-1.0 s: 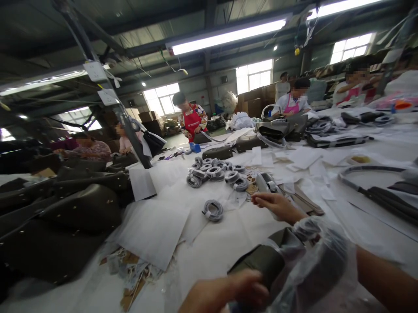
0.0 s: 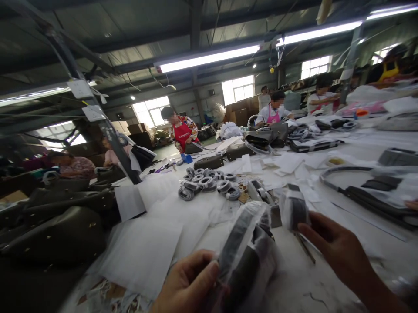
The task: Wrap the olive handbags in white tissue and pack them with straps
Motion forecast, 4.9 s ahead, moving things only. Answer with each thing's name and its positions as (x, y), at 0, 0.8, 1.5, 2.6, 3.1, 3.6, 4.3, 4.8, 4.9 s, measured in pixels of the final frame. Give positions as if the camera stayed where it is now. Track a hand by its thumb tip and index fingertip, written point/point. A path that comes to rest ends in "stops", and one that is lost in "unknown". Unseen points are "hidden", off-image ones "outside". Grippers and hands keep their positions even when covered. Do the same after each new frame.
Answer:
olive handbag wrapped in tissue: hidden outside (245, 289) (231, 307) outside (231, 304) (232, 307) (233, 295) (234, 294)
coiled strap in plastic wrap: (294, 209) outside (225, 237) (217, 279) (232, 290) (227, 277) (221, 282) (218, 277) (219, 275)
brown and white paper strip: hidden hidden (316, 243) (244, 272) (207, 241) (207, 233) (214, 246) (216, 250) (215, 253)
right hand: (292, 222)/(291, 212) (236, 307)/(232, 284) (320, 251)/(314, 241) (254, 283)/(249, 292) (235, 271)/(231, 279) unknown

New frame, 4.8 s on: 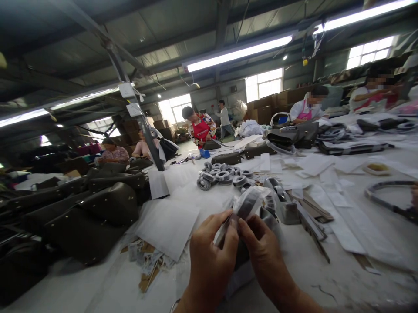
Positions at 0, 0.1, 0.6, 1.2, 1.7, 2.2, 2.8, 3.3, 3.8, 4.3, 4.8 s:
olive handbag wrapped in tissue: (243, 250) (243, 251) (249, 247) (241, 255) (240, 236) (242, 230) (243, 238) (242, 247) stops
coiled strap in plastic wrap: (235, 217) (235, 218) (238, 219) (233, 222) (218, 207) (225, 213) (230, 216) (232, 219) stops
brown and white paper strip: (231, 219) (230, 221) (234, 222) (233, 220) (221, 201) (228, 209) (232, 212) (234, 212) (235, 216) stops
piece of clear tape: hidden hidden hidden hidden hidden (291, 207) (280, 212) (239, 214) (240, 218) hidden hidden
left hand: (234, 223)/(236, 214) (233, 224)/(234, 213) (234, 235)/(231, 208) (235, 222)/(229, 211) (226, 203)/(214, 195) (229, 209)/(219, 202) (234, 214)/(224, 205) (237, 218)/(230, 208) (237, 218)/(229, 212) (235, 216)/(226, 210) (239, 220)/(233, 213)
right hand: (238, 221)/(237, 224) (237, 220)/(238, 227) (239, 224)/(238, 231) (245, 224)/(240, 223) (285, 192)/(287, 200) (293, 208)/(293, 211) (286, 214)/(284, 213) (239, 217)/(244, 227) (243, 225)/(237, 226) (248, 224)/(244, 228) (241, 222)/(238, 221)

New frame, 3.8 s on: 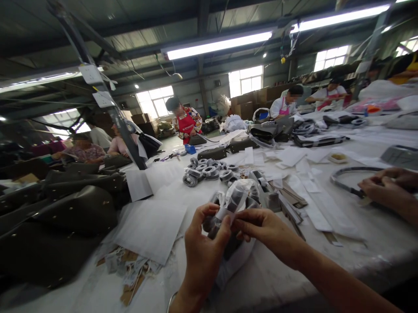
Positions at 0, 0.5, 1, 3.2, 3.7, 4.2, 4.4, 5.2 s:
olive handbag wrapped in tissue: (233, 245) (233, 244) (233, 242) (236, 237) (236, 237) (236, 237) (236, 237) (235, 242)
brown hang tag with string: hidden hidden hidden (145, 263) (135, 276) (126, 247) (164, 232) (254, 282)
left hand: (226, 216)/(218, 209) (224, 214)/(214, 208) (228, 217)/(222, 210) (146, 251)/(147, 254) (137, 264)/(134, 272) (119, 216)/(120, 206) (158, 204)/(159, 186) (217, 251)/(220, 251)

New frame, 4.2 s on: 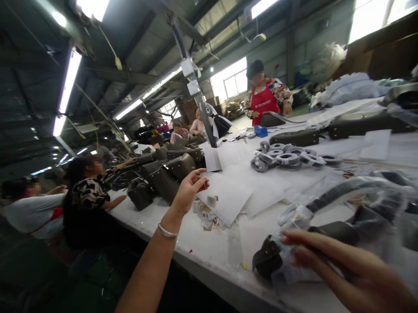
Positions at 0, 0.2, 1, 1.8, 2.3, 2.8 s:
olive handbag wrapped in tissue: (333, 239) (333, 239) (323, 249) (327, 245) stops
brown hang tag with string: (211, 200) (246, 201) (352, 306) (310, 276) (311, 255) (289, 231)
left hand: (207, 177)/(206, 171) (241, 176)/(240, 161) (295, 243)/(298, 246) (276, 216)/(278, 210) (273, 221)/(271, 203) (283, 220)/(275, 198)
right hand: (294, 256)/(285, 234) (269, 212)/(271, 174) (313, 250)/(305, 258) (305, 249)/(297, 233) (308, 252)/(296, 244) (292, 233)/(280, 222)

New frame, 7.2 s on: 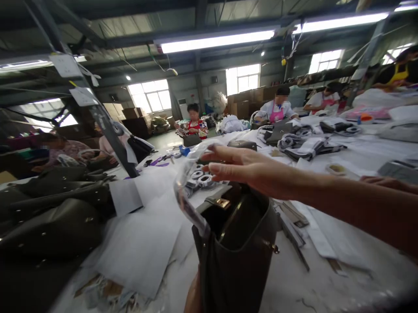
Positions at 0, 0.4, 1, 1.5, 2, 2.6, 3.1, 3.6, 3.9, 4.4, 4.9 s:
olive handbag with gold clasp: (236, 252) (240, 269) (239, 269) (241, 275) (241, 274) (242, 272) (245, 276) (236, 268) stops
white tissue sheet: (137, 254) (137, 254) (137, 254) (137, 254) (137, 254) (137, 254) (137, 254) (153, 250) (163, 226) (244, 240) (238, 271)
left hand: (202, 265)/(212, 254) (175, 312)/(176, 299) (224, 306)/(241, 287) (218, 309)/(233, 285) outside/(238, 288) unknown
right hand: (210, 169)/(194, 162) (257, 264)/(242, 246) (269, 290)/(244, 282) (278, 294)/(249, 284) (271, 296)/(249, 285) (239, 276)/(240, 276) (195, 247)/(200, 247) (156, 231)/(161, 226) (160, 207)/(159, 207) (254, 280)/(244, 287) (244, 298)/(226, 265)

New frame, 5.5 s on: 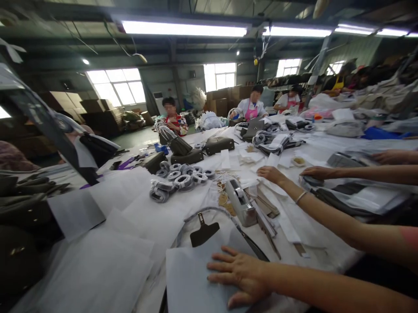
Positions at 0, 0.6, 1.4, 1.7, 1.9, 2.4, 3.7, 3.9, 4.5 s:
white tissue sheet: (209, 276) (214, 279) (215, 275) (216, 277) (216, 276) (218, 272) (215, 267) (217, 273) (220, 273)
left hand: (238, 287)/(235, 256) (212, 295)/(211, 267) (212, 296)/(215, 271) (213, 305)/(217, 281) (214, 309)/(215, 273) (211, 297)/(210, 268) (204, 255)/(198, 257) (205, 258)/(198, 260) (220, 285)/(216, 259)
right hand: (232, 310)/(208, 280) (230, 303)/(211, 269) (231, 294)/(219, 283) (228, 285)/(215, 279) (231, 293)/(213, 272) (228, 283)/(216, 263) (219, 248)/(226, 248) (219, 252)/(227, 249) (220, 253)/(227, 249)

